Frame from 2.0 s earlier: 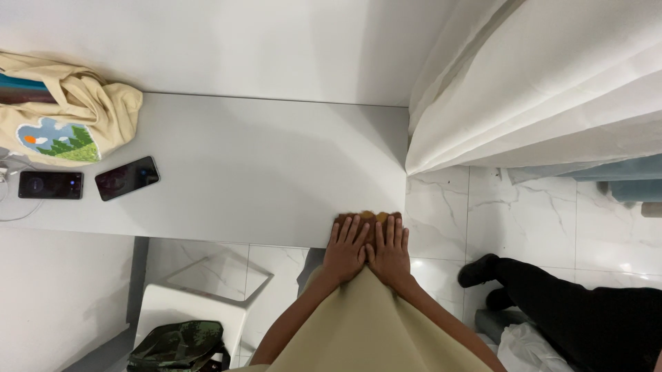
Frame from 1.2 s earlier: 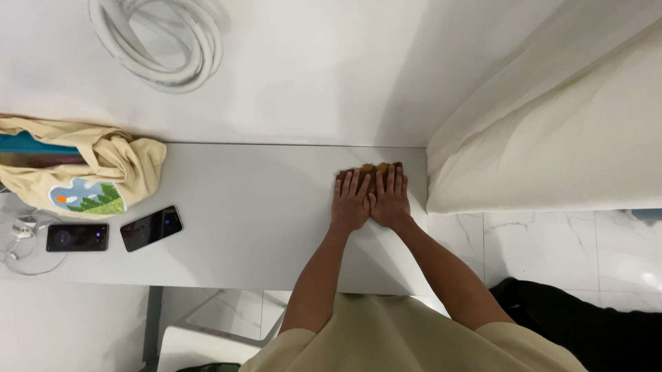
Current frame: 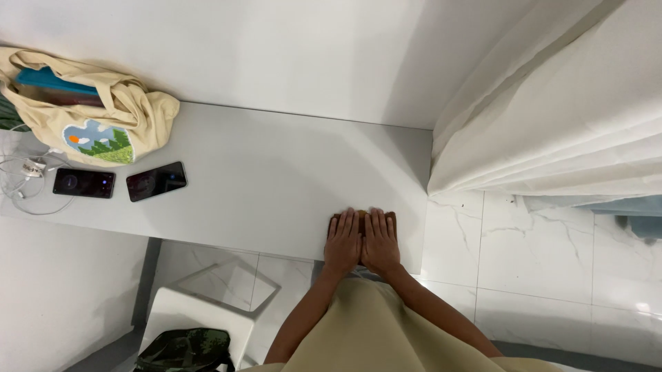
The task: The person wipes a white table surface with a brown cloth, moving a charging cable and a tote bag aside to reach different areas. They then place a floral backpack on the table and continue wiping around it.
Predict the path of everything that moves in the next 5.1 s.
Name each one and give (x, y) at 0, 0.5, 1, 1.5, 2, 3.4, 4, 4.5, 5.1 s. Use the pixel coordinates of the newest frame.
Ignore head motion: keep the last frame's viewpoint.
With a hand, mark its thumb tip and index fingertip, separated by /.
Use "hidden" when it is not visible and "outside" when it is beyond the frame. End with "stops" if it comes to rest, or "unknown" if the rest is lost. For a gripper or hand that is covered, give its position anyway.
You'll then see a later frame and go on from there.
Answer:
brown cloth: (362, 227) (353, 209) (333, 198) (316, 200) (358, 223) (402, 158) (385, 217) (386, 216) (379, 221)
left hand: (359, 234)/(359, 212) (350, 215)/(351, 194) (329, 203)/(332, 183) (312, 205)/(316, 184) (355, 229)/(359, 207) (401, 162)/(401, 141) (381, 229)/(383, 208) (384, 226)/(384, 204) (370, 225)/(383, 209)
right hand: (363, 238)/(365, 213) (355, 221)/(357, 195) (332, 209)/(339, 186) (316, 213)/(324, 190) (357, 235)/(364, 211) (404, 166)/(408, 141) (387, 229)/(390, 203) (385, 226)/(391, 202) (374, 228)/(393, 212)

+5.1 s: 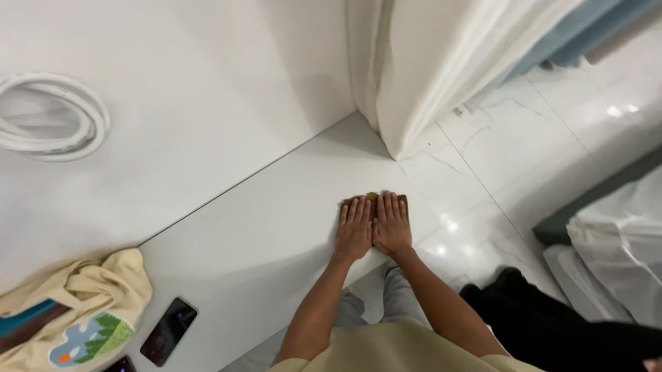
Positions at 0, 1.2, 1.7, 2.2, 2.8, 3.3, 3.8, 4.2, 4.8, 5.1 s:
brown cloth: (373, 212) (370, 215) (372, 195) (365, 230) (366, 211) (354, 179) (301, 227) (315, 265) (364, 201) (341, 214)
left hand: (370, 221)/(369, 201) (367, 225)/(369, 204) (368, 204)/(370, 184) (361, 241)/(362, 221) (364, 224)/(367, 202) (355, 189)/(351, 169) (306, 236)/(291, 222) (322, 271)/(302, 258) (368, 211)/(356, 191) (344, 223)/(330, 206)
right hand: (375, 221)/(379, 197) (371, 226)/(376, 202) (372, 204)/(378, 181) (366, 240)/(372, 216) (367, 224)/(369, 199) (359, 188)/(352, 165) (308, 232)/(291, 213) (325, 269)/(307, 253) (372, 209)/(360, 187) (348, 219)/(335, 198)

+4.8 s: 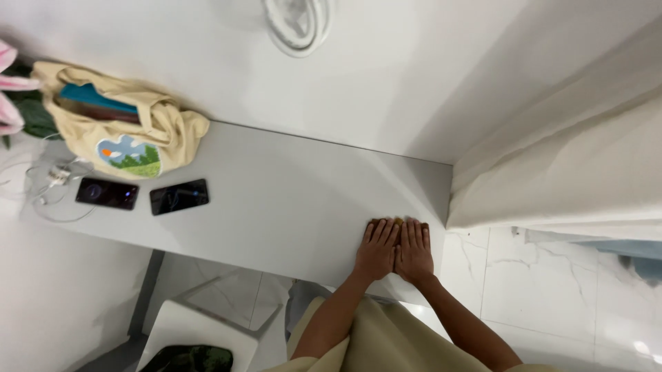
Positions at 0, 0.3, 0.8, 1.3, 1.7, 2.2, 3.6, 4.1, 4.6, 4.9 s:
brown cloth: (397, 237) (374, 230) (305, 224) (257, 227) (298, 224) (382, 252) (413, 186) (385, 232) (352, 256) (332, 245)
left hand: (394, 247)/(400, 225) (369, 239)/(371, 218) (295, 235)/(293, 215) (247, 238)/(242, 217) (291, 233)/(288, 212) (378, 261)/(387, 241) (415, 189)/(420, 170) (381, 241)/(388, 221) (342, 266)/(353, 247) (322, 256)/(328, 235)
right hand: (397, 247)/(402, 223) (372, 238)/(377, 215) (301, 233)/(300, 209) (250, 236)/(248, 213) (292, 233)/(295, 211) (381, 262)/(394, 242) (419, 188)/(429, 168) (387, 238)/(398, 219) (348, 263)/(364, 245) (327, 254)/(337, 232)

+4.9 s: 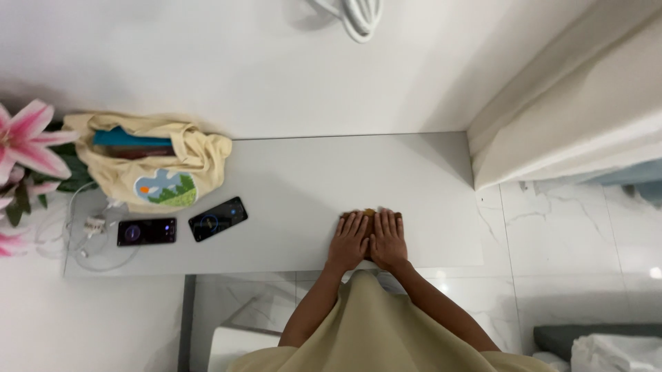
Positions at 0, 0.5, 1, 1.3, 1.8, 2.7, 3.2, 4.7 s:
brown cloth: (370, 228) (321, 229) (295, 224) (294, 226) (295, 231) stops
green camouflage pouch: outside outside outside outside outside outside outside (311, 207)
left hand: (368, 237)/(369, 216) (321, 238)/(312, 220) (291, 234)/(286, 214) (289, 236)/(285, 216) (288, 262)/(276, 242) outside outside (284, 240)/(279, 229)
right hand: (371, 236)/(375, 213) (321, 235)/(314, 215) (292, 232)/(288, 208) (293, 233)/(285, 209) (291, 254)/(273, 235) outside outside (310, 210)/(300, 210)

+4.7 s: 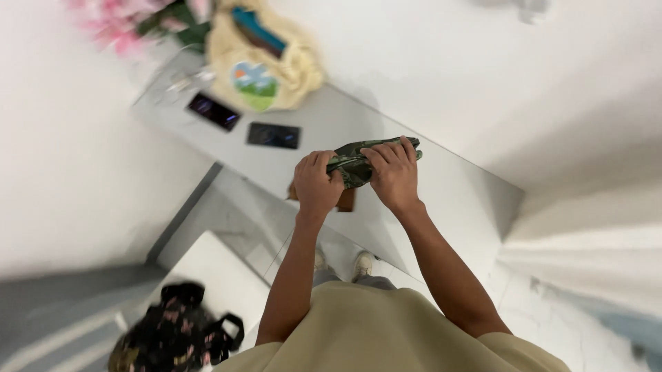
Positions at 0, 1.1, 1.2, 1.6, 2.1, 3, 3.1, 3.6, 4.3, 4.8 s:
green camouflage pouch: (364, 162) (472, 192) (475, 185) (474, 180) (430, 156) (417, 139) (418, 137) (411, 136) stops
left hand: (332, 170)/(335, 157) (481, 170)/(494, 160) (482, 164)/(496, 150) (478, 161)/(494, 143) (431, 132)/(442, 117) (414, 118)/(422, 95) (413, 121)/(421, 94) (353, 142)/(347, 114) (139, 347)/(101, 349) outside
right hand: (370, 157)/(363, 150) (515, 186)/(518, 175) (519, 178)/(523, 165) (520, 169)/(526, 154) (460, 143)/(464, 132) (435, 123)/(442, 107) (433, 122)/(441, 104) (379, 131)/(382, 112) (135, 319)/(109, 313) outside

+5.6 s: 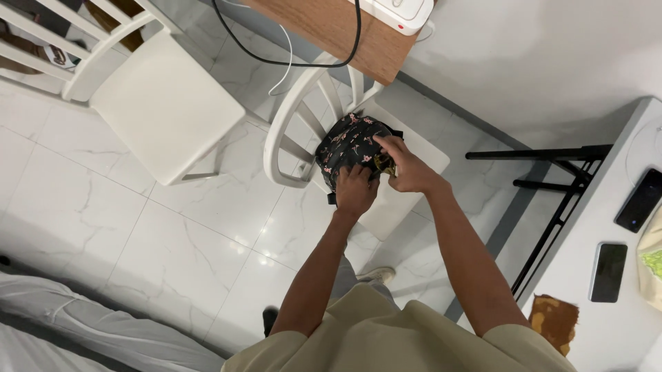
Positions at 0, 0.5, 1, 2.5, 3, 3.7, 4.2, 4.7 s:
brown cloth: (553, 323) (553, 323) (553, 323) (553, 323) (553, 323) (553, 323) (553, 323) (543, 332)
black floral backpack: (354, 151) (354, 150) (386, 174) outside outside outside outside outside
left hand: (374, 181)/(369, 175) (379, 175)/(374, 176) (419, 195)/(414, 191) outside outside outside outside outside
right hand: (395, 177)/(372, 137) (385, 170)/(370, 162) (433, 196)/(421, 183) outside outside outside outside outside

